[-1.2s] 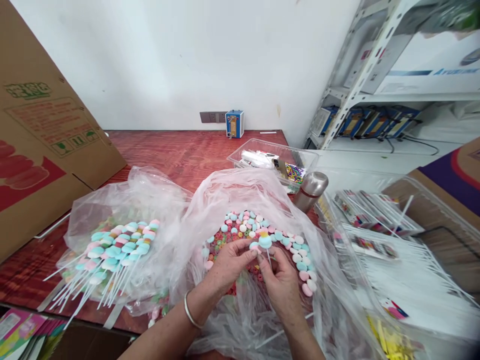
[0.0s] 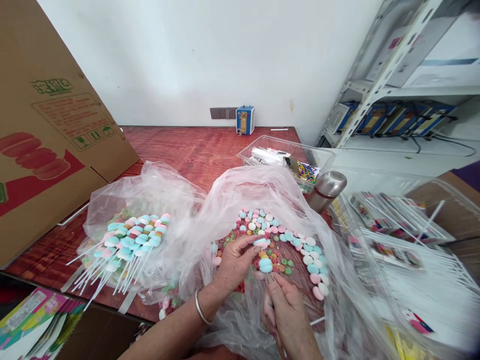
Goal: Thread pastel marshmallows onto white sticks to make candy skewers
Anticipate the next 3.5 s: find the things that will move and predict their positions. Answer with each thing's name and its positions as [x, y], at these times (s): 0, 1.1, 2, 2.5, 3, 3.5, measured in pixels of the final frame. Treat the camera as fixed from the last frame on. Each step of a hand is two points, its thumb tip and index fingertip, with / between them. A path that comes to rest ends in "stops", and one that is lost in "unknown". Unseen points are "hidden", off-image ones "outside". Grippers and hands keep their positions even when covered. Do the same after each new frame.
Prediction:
white stick skewer with blue marshmallow and candy rings: [265, 265] [262, 272] [251, 275] [250, 274] [252, 275] [255, 274]
pink and blue marshmallow: [261, 243] [254, 257] [242, 261] [243, 261] [243, 263] [248, 258]
left hand: [262, 247]/[264, 236] [219, 253]/[223, 255] [221, 254]/[227, 253] [226, 254]/[229, 250] [236, 261]/[240, 256] [243, 252]/[243, 248]
right hand: [264, 276]/[259, 285] [266, 283]/[267, 295] [257, 285]/[257, 298] [258, 285]/[258, 299] [260, 286]/[256, 296] [264, 294]/[257, 301]

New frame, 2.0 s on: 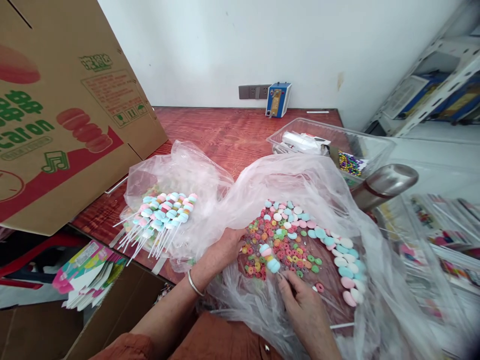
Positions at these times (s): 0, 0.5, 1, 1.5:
left hand: [243, 240]/[249, 240] [247, 240]/[251, 237] [259, 249]/[263, 245] [269, 242]/[267, 238]
right hand: [280, 277]/[278, 288] [281, 277]/[279, 290] [283, 279]/[277, 287] [287, 287]/[278, 292]

